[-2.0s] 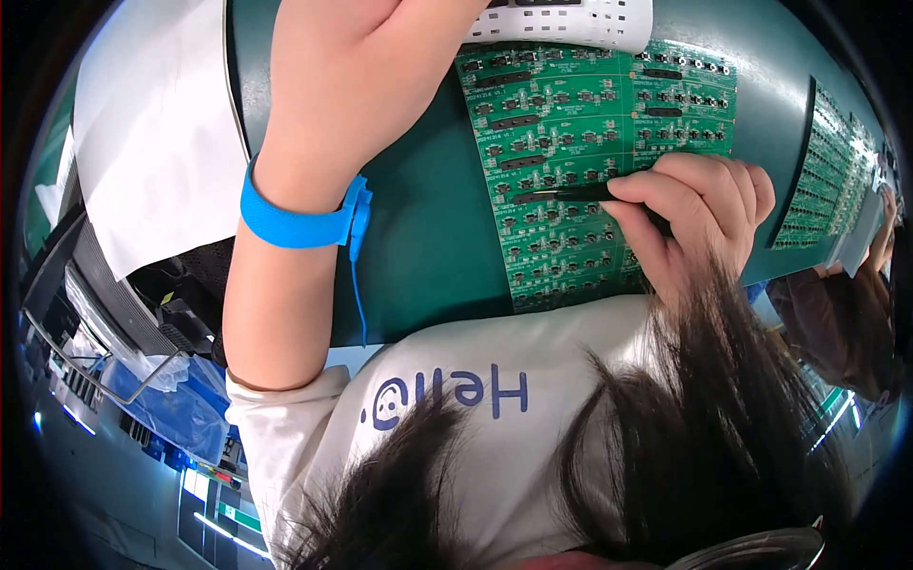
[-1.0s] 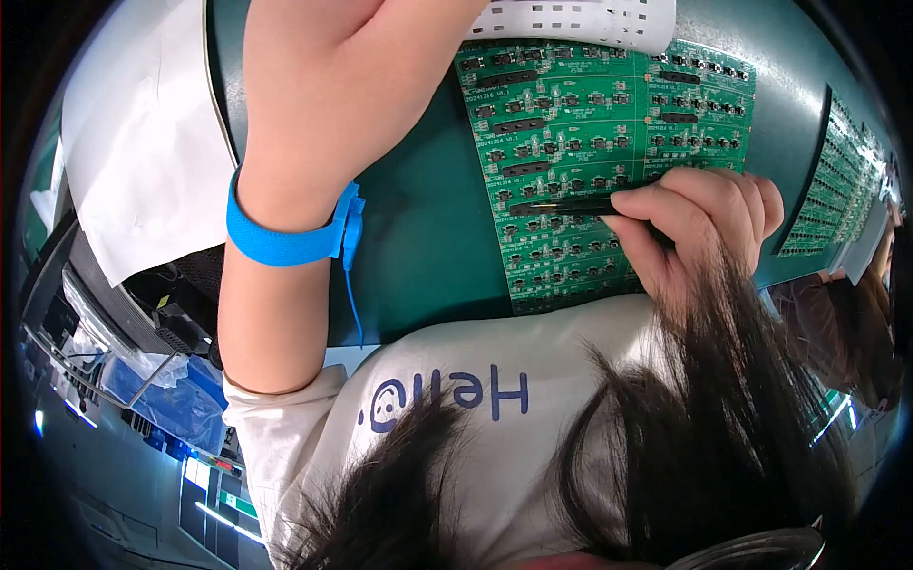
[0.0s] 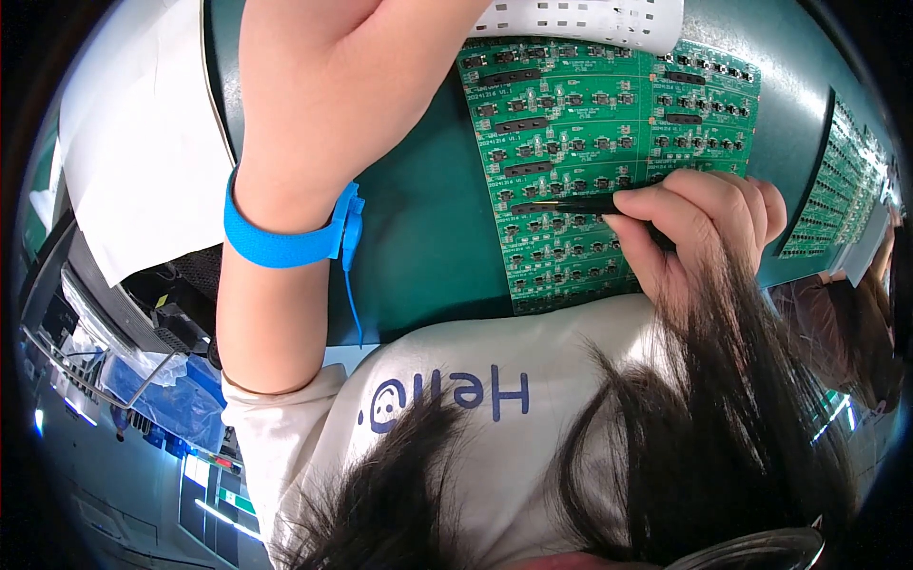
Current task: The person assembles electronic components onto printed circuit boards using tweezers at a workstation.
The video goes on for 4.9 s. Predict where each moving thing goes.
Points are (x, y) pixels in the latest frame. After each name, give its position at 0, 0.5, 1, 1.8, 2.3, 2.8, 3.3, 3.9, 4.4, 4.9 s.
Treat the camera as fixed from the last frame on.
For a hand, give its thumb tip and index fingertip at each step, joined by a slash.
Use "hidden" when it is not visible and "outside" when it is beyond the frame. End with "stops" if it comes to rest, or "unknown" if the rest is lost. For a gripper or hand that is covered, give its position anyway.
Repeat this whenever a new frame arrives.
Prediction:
black tweezers: (591, 204) (591, 202) (594, 201) (611, 212) (671, 35) (693, 117) (655, 36) (620, 222) (607, 233) (606, 230)
white backing sheet of black pads: (575, 17) (573, 18) (570, 12) (564, 3) outside outside outside (599, 15) (690, 78) (678, 71)
black oblong adhesive pad: (532, 208) (531, 207) (552, 194) stops
black oblong adhesive pad: hidden hidden hidden (553, 2) (552, 13) (545, 9) (553, 21) (552, 228) stops
right hand: (620, 218)/(634, 200) (618, 215)/(631, 196) (623, 214)/(636, 193) (625, 222)/(649, 195) (685, 56)/(709, 29) (704, 126)/(730, 105) (670, 55)/(691, 32) (634, 225)/(653, 215) (623, 242)/(636, 232) unknown

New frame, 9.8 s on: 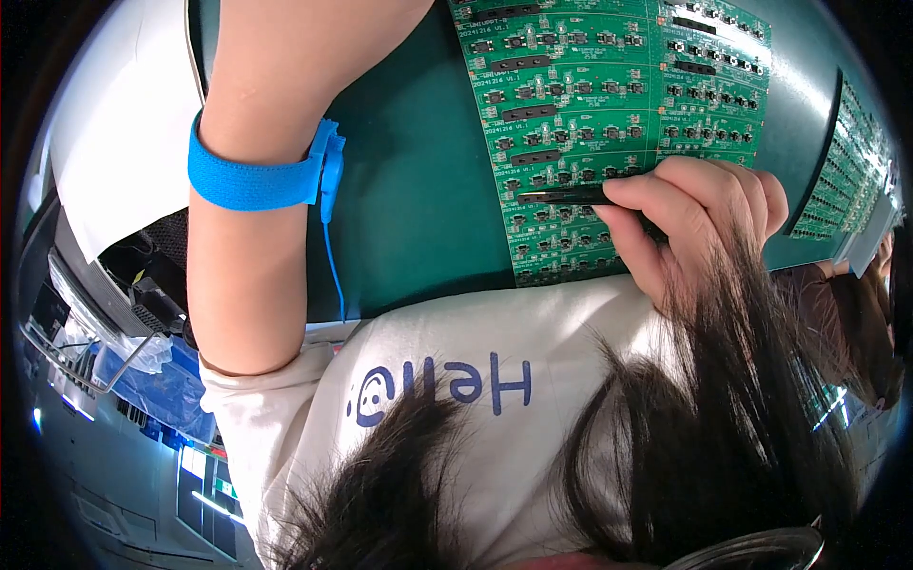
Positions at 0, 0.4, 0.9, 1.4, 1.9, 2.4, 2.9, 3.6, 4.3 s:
black tweezers: (585, 195) (579, 197) (595, 203) (627, 209) (670, 193) outside outside (701, 94) (698, 101)
black oblong adhesive pad: hidden hidden hidden hidden outside outside outside (636, 87) (634, 98)
right hand: (610, 210)/(622, 186) (608, 216)/(616, 193) (620, 217)/(635, 191) (646, 207)/(661, 189) (677, 205)/(700, 183) (695, 17)/outside (674, 12)/outside (722, 110)/(737, 93) (718, 116)/(737, 93)

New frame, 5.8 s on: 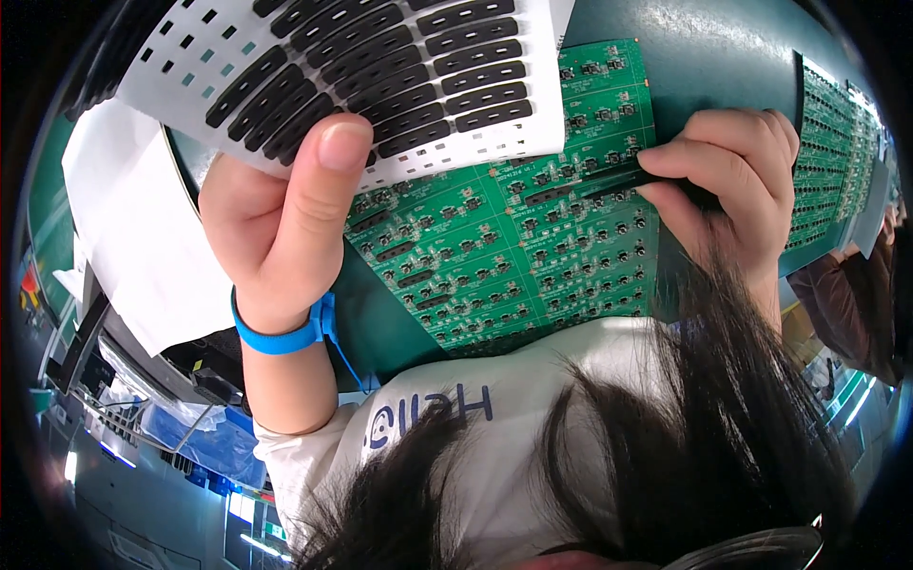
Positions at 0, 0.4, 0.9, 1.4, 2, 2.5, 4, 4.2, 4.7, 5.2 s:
black tweezers: (625, 175) (626, 172) (668, 158) (617, 98) (624, 203) (611, 206) (615, 207) (614, 207) (615, 205) (635, 191)
white backing sheet of black pads: (357, 66) (358, 64) (366, 59) (391, 56) (381, 77) (373, 78) stops
black oblong adhesive pad: (494, 114) (492, 110) (496, 109) (505, 113) (565, 213) (555, 219) (556, 220) (556, 220) (536, 217) (536, 217)
black oblong adhesive pad: (414, 138) (412, 135) (416, 134) (423, 137) (411, 117) (405, 122) (403, 116) (402, 118) (403, 120) (409, 128)
black oblong adhesive pad: (486, 97) (484, 94) (488, 94) (495, 103) (485, 78) (479, 83) (479, 75) (478, 76) (477, 80) (483, 88)
left hand: (351, 119)/(359, 129) (350, 116)/(363, 130) (363, 113)/(372, 123) (379, 127)/(389, 121) (354, 111)/(367, 86) (340, 111)/(350, 79) (308, 121)/(333, 84) (329, 124)/(341, 87) (334, 108)/(345, 76) (348, 121)/(371, 89)
right hand: (645, 188)/(663, 156) (649, 177)/(658, 161) (674, 172)/(703, 133) (636, 113)/(646, 81) (640, 209)/(652, 195) (636, 208)/(644, 195) (639, 209)/(648, 193) (640, 211)/(649, 192) (639, 209)/(648, 190) (650, 200)/(668, 173)

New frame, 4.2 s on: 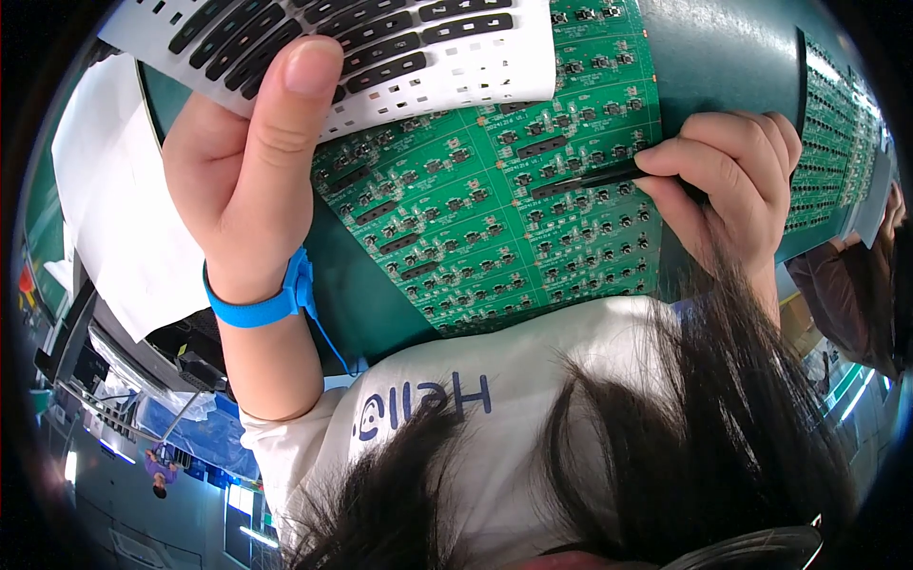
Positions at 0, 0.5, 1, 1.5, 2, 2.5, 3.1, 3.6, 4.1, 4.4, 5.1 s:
black tweezers: (618, 172) (619, 170) (641, 150) (586, 22) (590, 93) (568, 27) (639, 172) (619, 200) (613, 203) stops
white backing sheet of black pads: (351, 28) (352, 27) (349, 16) (375, 4) (393, 10) (375, 5) (392, 20) (367, 45) (342, 58) (341, 60) (331, 60)
black oblong adhesive pad: (555, 188) (533, 186) stops
black oblong adhesive pad: (385, 71) (383, 71) (396, 72) (424, 53) (422, 36) (418, 54) (545, 202) (558, 217) (548, 220) stops
black oblong adhesive pad: (466, 27) (465, 27) (469, 29) (485, 12) (491, 6) (478, 18) (479, 6) hidden hidden hidden hidden
left hand: (305, 75)/(323, 45) (310, 55)/(325, 29) (322, 63)/(350, 37) (357, 45)/(378, 63) (298, 39)/(330, 9) (356, 45)/(390, 16) (281, 56)/(312, 28) (249, 60)/(286, 37) (261, 71)/(285, 54) (254, 79)/(276, 49) (246, 81)/(266, 53)
right hand: (645, 178)/(655, 155) (645, 176)/(655, 153) (657, 162)/(677, 128) (615, 41)/(622, 4) (638, 102)/(649, 82) (600, 44)/(608, 6) (659, 164)/(676, 142) (642, 204)/(650, 189) (633, 206)/(643, 188) stops

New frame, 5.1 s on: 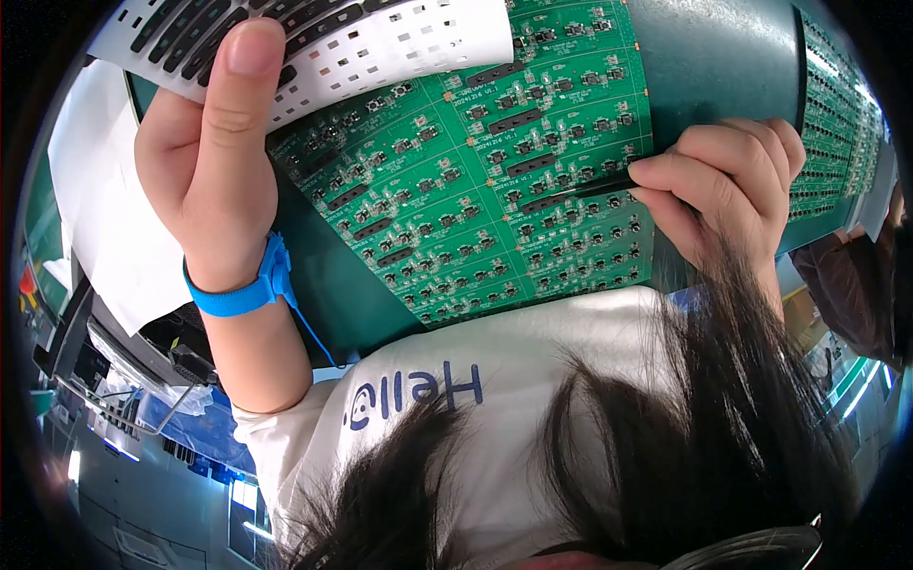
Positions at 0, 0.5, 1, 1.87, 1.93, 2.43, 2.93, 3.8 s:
black tweezers: (613, 181) (631, 184) (668, 120) (648, 158) (639, 201) (620, 212) stops
white backing sheet of black pads: (317, 37) (317, 35) outside (361, 11) (369, 12) (341, 35) (338, 36) (333, 41)
black oblong adhesive pad: hidden hidden (442, 1) (560, 190) (569, 227) (563, 224) stops
left hand: (229, 61)/(252, 35) (245, 53)/(264, 25) (297, 39)/(330, 23) (246, 37)/(278, 7) (235, 35)/(269, 1) (219, 39)/(257, 5) (206, 42)/(242, 33) (204, 50)/(242, 27)
right hand: (643, 187)/(653, 167) (646, 192)/(660, 170) (671, 136)/(701, 98) (665, 148)/(676, 114) (662, 195)/(675, 180) (642, 214)/(654, 200) (648, 225)/(659, 209) (642, 227)/(653, 208)

